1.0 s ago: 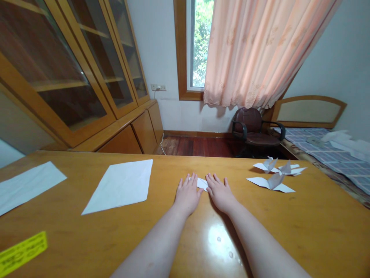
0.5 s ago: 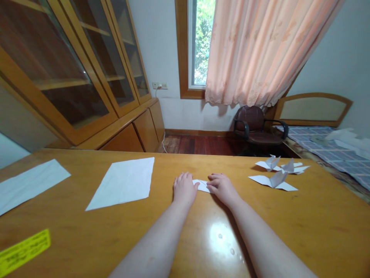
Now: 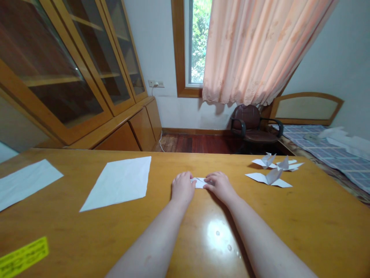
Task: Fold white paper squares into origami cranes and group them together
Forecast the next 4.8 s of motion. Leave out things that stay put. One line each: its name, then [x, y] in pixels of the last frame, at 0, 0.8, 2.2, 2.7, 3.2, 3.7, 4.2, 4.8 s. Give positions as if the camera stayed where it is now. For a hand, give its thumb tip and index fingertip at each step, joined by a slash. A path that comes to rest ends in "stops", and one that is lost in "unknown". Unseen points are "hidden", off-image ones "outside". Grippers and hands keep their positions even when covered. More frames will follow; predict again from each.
partly folded white origami paper: [199, 183] [204, 182] [203, 183] [203, 181] [203, 179] [206, 179] [202, 175] [200, 177]
left hand: [195, 181]/[192, 179] [202, 182]/[209, 182] [201, 183]/[198, 174] [201, 184]/[200, 179] [201, 181]/[200, 183] [205, 181]/[205, 184] [202, 183]/[203, 182] [201, 178]/[198, 168]
right hand: [205, 187]/[204, 181] [208, 181]/[204, 181] [206, 182]/[203, 185] [206, 183]/[204, 175] [205, 181]/[207, 180] [208, 178]/[207, 178] [204, 183]/[200, 175] [205, 181]/[201, 178]

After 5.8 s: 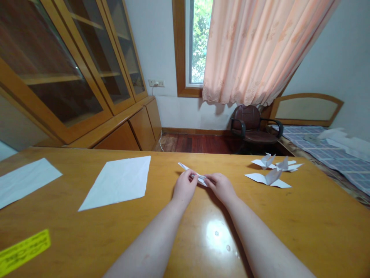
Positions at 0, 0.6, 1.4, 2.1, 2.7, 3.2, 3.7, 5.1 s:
partly folded white origami paper: [199, 178] [200, 179] [200, 173] [199, 169] [204, 172] [205, 176] [196, 175] [200, 184]
left hand: [197, 176]/[196, 178] [199, 178]/[200, 177] [200, 178]/[201, 178] [200, 176]/[203, 174] [201, 176]/[204, 174] [203, 178]/[204, 176] [198, 172]/[198, 175] [196, 170]/[195, 176]
right hand: [206, 180]/[203, 178] [204, 182]/[204, 185] [207, 179]/[204, 180] [208, 179]/[206, 179] [206, 181]/[204, 178] [204, 180]/[204, 185] [200, 187]/[200, 193] [200, 194]/[200, 201]

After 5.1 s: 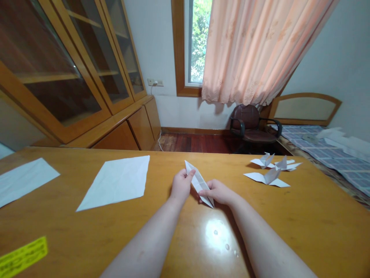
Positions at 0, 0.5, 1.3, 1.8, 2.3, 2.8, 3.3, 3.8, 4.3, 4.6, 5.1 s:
left hand: [195, 170]/[194, 175] [183, 166]/[184, 166] [175, 167]/[177, 165] [199, 177]/[199, 169] [196, 180]/[199, 179] [193, 183]/[199, 183] [199, 184]/[200, 181] [202, 185]/[201, 182] [199, 185]/[200, 178] stops
right hand: [199, 194]/[199, 200] [198, 192]/[199, 199] [202, 183]/[204, 188] [201, 183]/[204, 189] [203, 183]/[207, 184] [207, 183]/[204, 185] [201, 189]/[203, 187] [201, 185]/[203, 185] [206, 182]/[203, 183] [206, 183]/[203, 181] [208, 180]/[205, 180]

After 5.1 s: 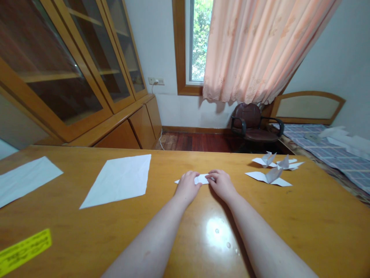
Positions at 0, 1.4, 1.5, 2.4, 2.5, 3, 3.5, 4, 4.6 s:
partly folded white origami paper: [202, 179] [203, 186] [203, 186] [207, 185] [207, 185] [202, 186] [203, 187] [204, 189] [204, 185]
left hand: [200, 183]/[200, 175] [197, 182]/[205, 180] [196, 182]/[204, 180] [205, 190]/[208, 184] [204, 189]/[206, 185] [199, 179]/[199, 180] [199, 182]/[198, 172] [199, 181]/[200, 177] [197, 181]/[194, 175]

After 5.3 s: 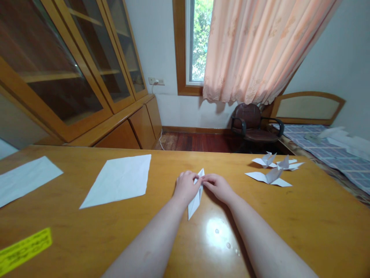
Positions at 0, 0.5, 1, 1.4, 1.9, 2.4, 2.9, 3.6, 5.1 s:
partly folded white origami paper: [197, 194] [199, 177] [205, 175] [207, 174] [207, 175] [206, 178] [209, 182] [209, 185] [209, 173]
left hand: [200, 178]/[199, 179] [197, 175]/[200, 174] [204, 176]/[207, 173] [205, 176]/[208, 174] [205, 177]/[205, 177] [202, 176]/[203, 175] [204, 182]/[211, 178] [204, 183]/[212, 180] [206, 181]/[203, 179]
right hand: [203, 182]/[199, 183] [210, 176]/[210, 165] [207, 178]/[205, 173] [209, 173]/[208, 171] [208, 175]/[207, 172] [209, 173]/[210, 175] [212, 171]/[211, 171] [210, 173]/[209, 174] [209, 173]/[208, 175]

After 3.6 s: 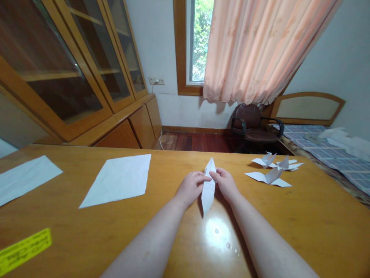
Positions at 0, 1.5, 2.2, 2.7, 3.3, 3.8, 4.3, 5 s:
partly folded white origami paper: [209, 185] [209, 173] [206, 169] [205, 171] [202, 174] stops
left hand: [204, 183]/[212, 180] [206, 181]/[203, 179] [202, 178]/[200, 178] [202, 177]/[201, 175] [201, 175]/[199, 179] stops
right hand: [210, 173]/[209, 174] [209, 173]/[208, 175] [204, 178]/[204, 174] [202, 182]/[204, 176] [201, 185]/[203, 182] [202, 181]/[203, 182] stops

